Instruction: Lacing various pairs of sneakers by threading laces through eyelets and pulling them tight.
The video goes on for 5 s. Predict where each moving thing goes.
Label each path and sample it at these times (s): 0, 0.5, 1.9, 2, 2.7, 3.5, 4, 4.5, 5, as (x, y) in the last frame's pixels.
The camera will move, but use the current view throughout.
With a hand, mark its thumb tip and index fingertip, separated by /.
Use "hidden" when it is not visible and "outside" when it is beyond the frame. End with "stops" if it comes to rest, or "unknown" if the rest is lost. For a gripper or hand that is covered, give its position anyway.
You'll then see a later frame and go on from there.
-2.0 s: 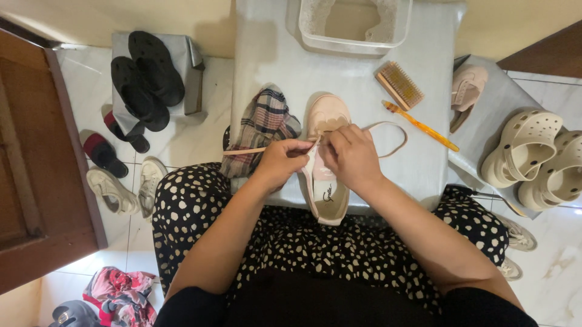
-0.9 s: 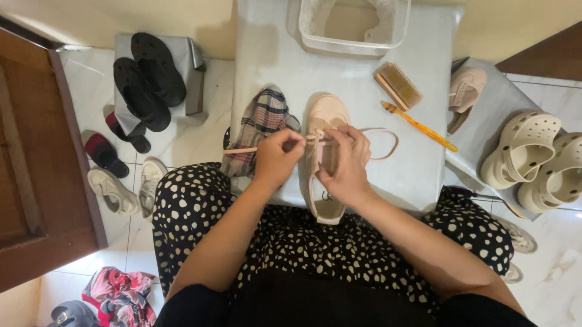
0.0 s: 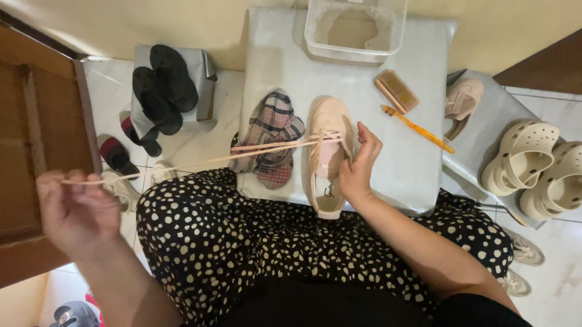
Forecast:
pale pink shoelace: (259, 151) (277, 156) (239, 136) (249, 141) (283, 155) (283, 153) (283, 155) (285, 155) (353, 137)
left hand: (55, 185)/(60, 188) (197, 161)/(198, 149) outside (0, 133)/(2, 115) (334, 150)/(336, 146) (334, 147)/(330, 148) (331, 142)/(328, 152) (338, 147)/(334, 144) (317, 158)/(312, 125)
right hand: (352, 165)/(358, 124) (345, 164)/(351, 120) (335, 156)/(344, 141) (340, 155)/(344, 144) (349, 152)/(346, 147) (345, 153)/(343, 144) (339, 155)/(338, 143) (343, 146)/(343, 142) (480, 128)/(481, 127)

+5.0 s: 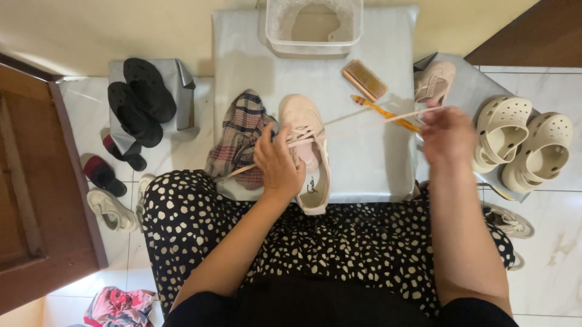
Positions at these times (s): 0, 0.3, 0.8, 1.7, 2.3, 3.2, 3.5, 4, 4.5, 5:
pale pink sneaker: (306, 154) (308, 155) (313, 149) (313, 146) stops
pale pink shoelace: (332, 133) (352, 135) (360, 133) (320, 124) (321, 122) (288, 129) (276, 136) (268, 154) (298, 134) (299, 138)
left hand: (298, 156)/(288, 125) (296, 158)/(286, 127) (293, 145)/(291, 121) (294, 151)/(293, 137) (302, 153)/(299, 137) (230, 115)/(235, 116) (161, 131)/(165, 131) (175, 178)/(179, 172) (283, 132)/(285, 127) (285, 141)/(285, 144)
right hand: (451, 110)/(451, 109) (534, 132)/(520, 112) (574, 139)/(569, 123) (313, 140)/(311, 135) (309, 138)/(311, 134) (326, 136)/(336, 113) (330, 137)/(338, 110) (327, 134)/(334, 113) (326, 151)/(324, 118) (326, 149)/(321, 124)

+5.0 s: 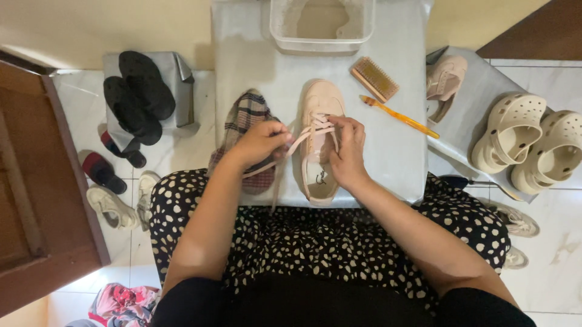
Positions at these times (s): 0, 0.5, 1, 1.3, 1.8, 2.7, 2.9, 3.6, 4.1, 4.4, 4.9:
pale pink shoelace: (304, 135) (309, 135) (281, 133) (271, 141) (323, 127) (325, 122) (325, 123) (336, 130) (360, 128) (376, 130) (374, 131)
left hand: (290, 138)/(289, 141) (308, 137)/(303, 133) (161, 156)/(160, 177) (88, 217)/(96, 220) (322, 140)/(330, 127) (330, 139)/(324, 138) (330, 141)/(327, 138) (322, 145)/(327, 121) (318, 137)/(323, 105) (307, 151)/(313, 110) (314, 149)/(306, 134)
right hand: (333, 147)/(328, 121) (334, 153)/(329, 120) (334, 145)/(341, 125) (332, 146)/(339, 133) (340, 145)/(340, 134) (339, 147)/(341, 133) (343, 136)/(337, 130) (392, 120)/(395, 120) (481, 122)/(478, 117) (538, 127)/(535, 118) (556, 116)/(551, 121)

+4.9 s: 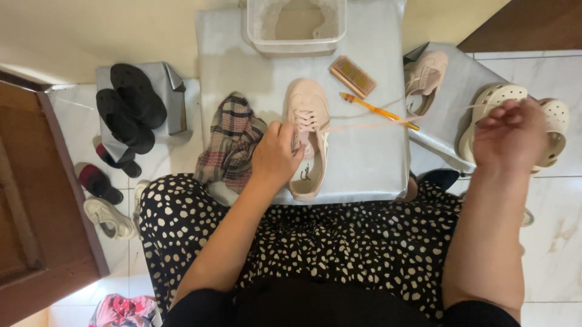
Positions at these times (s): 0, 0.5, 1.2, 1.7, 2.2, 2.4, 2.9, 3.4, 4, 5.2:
pale pink shoelace: (359, 127) (310, 121) (310, 121) (311, 121) (304, 126) (298, 127) (279, 137) (286, 137) (302, 132) (295, 129)
left hand: (301, 147)/(292, 133) (290, 145)/(291, 136) (294, 148)/(293, 136) (292, 142)/(296, 137) (289, 137)/(289, 135) (269, 133)/(271, 133) (156, 150)/(162, 148) (240, 190)/(238, 186) (297, 144)/(291, 133) (272, 159)/(272, 150)
right hand: (531, 103)/(526, 107) (328, 126)/(330, 121) (304, 142)/(305, 137) (305, 139)/(306, 135) (303, 144)/(312, 125) (324, 137)/(331, 117) (328, 136)/(333, 115) (322, 135)/(323, 123) (321, 140)/(324, 123) (324, 142)/(328, 132)

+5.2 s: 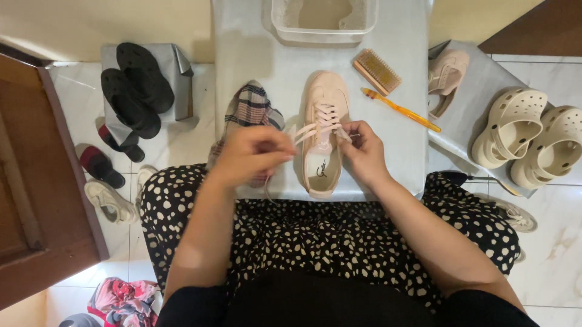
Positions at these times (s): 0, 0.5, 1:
pale pink shoelace: (315, 128) (328, 120) (329, 121)
left hand: (289, 158)/(289, 148) (332, 144)/(331, 139) (328, 136)/(324, 134)

